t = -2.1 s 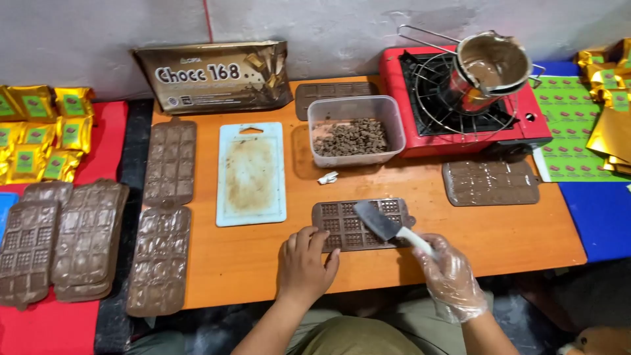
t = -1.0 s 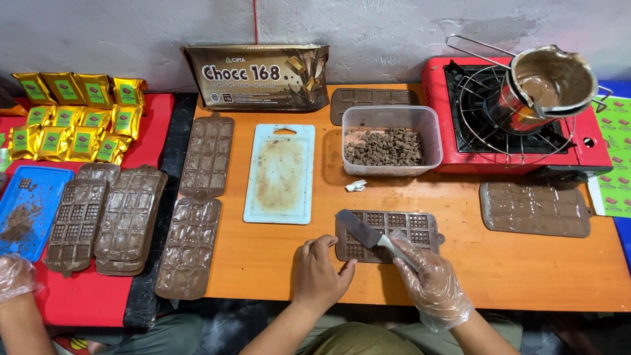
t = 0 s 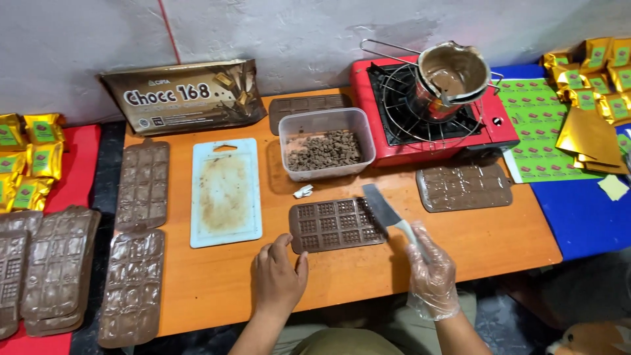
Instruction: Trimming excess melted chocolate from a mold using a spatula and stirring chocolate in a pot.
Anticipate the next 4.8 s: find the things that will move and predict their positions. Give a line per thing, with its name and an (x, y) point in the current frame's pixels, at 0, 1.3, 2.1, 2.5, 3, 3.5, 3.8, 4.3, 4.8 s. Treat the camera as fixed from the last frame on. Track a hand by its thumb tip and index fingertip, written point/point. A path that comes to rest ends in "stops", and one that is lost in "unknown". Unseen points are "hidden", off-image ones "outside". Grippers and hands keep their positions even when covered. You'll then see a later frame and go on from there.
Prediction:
metal spatula with white handle: (396, 221) (411, 252) (407, 260) (407, 262) (386, 262) (376, 261) (400, 261) (409, 260) (405, 259)
left hand: (304, 256)/(288, 238) (315, 255)/(293, 231) stops
right hand: (409, 247)/(415, 229) (427, 279)/(433, 261) (422, 286)/(430, 269) (419, 289)/(427, 272) (400, 290)/(407, 272) (391, 287)/(397, 271) (410, 289)/(418, 272) (420, 288)/(429, 272) (416, 287)/(424, 273)

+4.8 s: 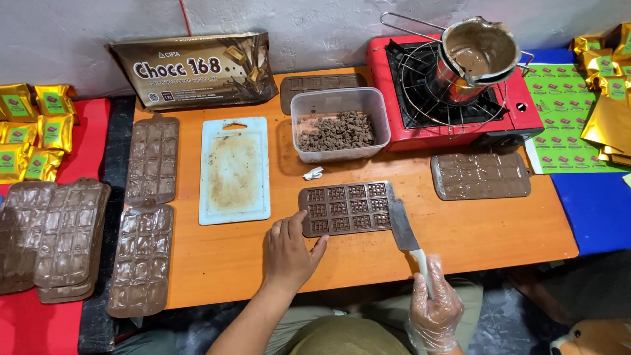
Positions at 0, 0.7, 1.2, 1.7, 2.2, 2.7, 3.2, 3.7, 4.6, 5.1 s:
metal spatula with white handle: (412, 248) (391, 247) (406, 249) (402, 250) (348, 257) (338, 255) (336, 255) (330, 253) (328, 244) (328, 239)
left hand: (326, 239)/(303, 214) (326, 238)/(305, 215) (326, 238)/(304, 214) (307, 239)/(302, 218) (307, 239)/(300, 219) (301, 238)/(307, 203) (301, 238)/(300, 202) (305, 239)/(296, 203) stops
right hand: (422, 276)/(432, 262) (402, 275)/(413, 259) (416, 277)/(426, 260) (414, 279)/(422, 262) (364, 282)/(368, 261) (353, 280)/(356, 256) (351, 278)/(353, 255) (347, 277)/(348, 254) (345, 269)/(346, 245) (344, 265)/(345, 244)

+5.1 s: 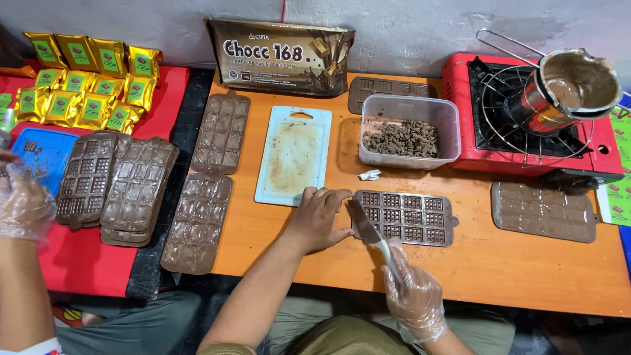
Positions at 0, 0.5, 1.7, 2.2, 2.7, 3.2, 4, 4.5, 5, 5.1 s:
metal spatula with white handle: (377, 241) (381, 241) (374, 246) (371, 248) (387, 225) (384, 217) (383, 224) (386, 225) (418, 226) (422, 231)
left hand: (351, 234)/(349, 197) (351, 233)/(348, 195) (322, 214)/(336, 190) (323, 213)/(336, 188) (372, 274)/(372, 238) (396, 307)/(382, 252) (394, 300)/(383, 254) (388, 296)/(378, 261) (371, 288)/(350, 249) (373, 286)/(351, 245)
right hand: (388, 269)/(395, 248) (391, 269)/(398, 248) (391, 272)/(395, 250) (386, 274)/(389, 250) (401, 250)/(405, 229) (402, 242)/(400, 218) (404, 243)/(400, 220) (409, 243)/(402, 224) (436, 251)/(430, 237) (439, 260)/(425, 243)

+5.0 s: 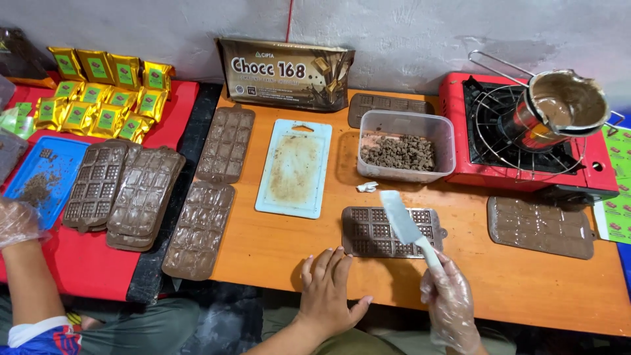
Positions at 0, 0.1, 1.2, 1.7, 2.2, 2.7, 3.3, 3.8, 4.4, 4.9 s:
metal spatula with white handle: (416, 238) (421, 243) (398, 242) (401, 249) (406, 241) (409, 233) (401, 229) (435, 233) (436, 233) (451, 238)
left hand: (369, 299)/(349, 259) (371, 297)/(351, 255) (364, 232)/(361, 209) (364, 232)/(360, 208) (365, 232)/(360, 207) (366, 232)/(361, 208) (365, 232)/(359, 207) (366, 232)/(359, 208) (373, 234)/(359, 208) (373, 235)/(359, 208)
right hand: (434, 263)/(428, 249) (437, 272)/(423, 256) (417, 269)/(405, 241) (416, 279)/(409, 258) (424, 270)/(413, 247) (417, 263)/(419, 242) (413, 258)/(410, 235) (443, 261)/(447, 254) (440, 260)/(447, 265) (455, 265)/(459, 245)

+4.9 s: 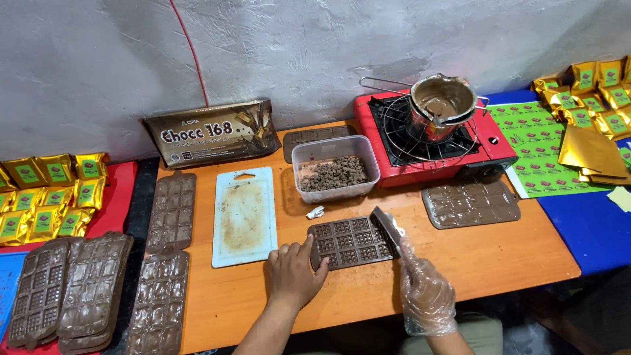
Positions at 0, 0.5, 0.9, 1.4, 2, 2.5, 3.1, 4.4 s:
metal spatula with white handle: (396, 240) (396, 244) (363, 251) (364, 250) (357, 241) (357, 260) (362, 256) (415, 264)
left hand: (327, 260)/(309, 237) (336, 270)/(309, 238) stops
right hand: (408, 264)/(403, 244) (408, 269)/(403, 247) (379, 277)/(372, 253) (359, 285)/(353, 264) (373, 250)/(365, 246) (378, 268)/(366, 256) (381, 271)/(373, 257) (434, 283)/(432, 271)

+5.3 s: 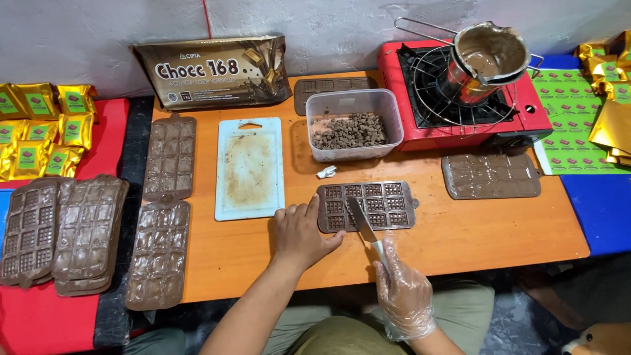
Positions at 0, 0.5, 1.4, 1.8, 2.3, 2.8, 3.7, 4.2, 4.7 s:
metal spatula with white handle: (372, 238) (422, 236) (395, 238) (368, 241) (374, 238) (362, 235) (341, 240) (374, 221) (366, 223)
left hand: (344, 233)/(314, 196) (320, 227)/(316, 199) (320, 227)/(315, 198) (319, 227)/(314, 198) (319, 227)/(314, 197) (315, 224)/(305, 191) (301, 221)/(293, 195) (339, 235)/(320, 201) (340, 236)/(317, 200)
right hand: (379, 263)/(388, 239) (433, 261)/(437, 241) (409, 262)/(411, 243) (383, 263)/(384, 243) (391, 261)/(391, 241) (378, 257)/(379, 238) (356, 260)/(356, 237) (386, 242)/(385, 223) (381, 244)/(377, 221)

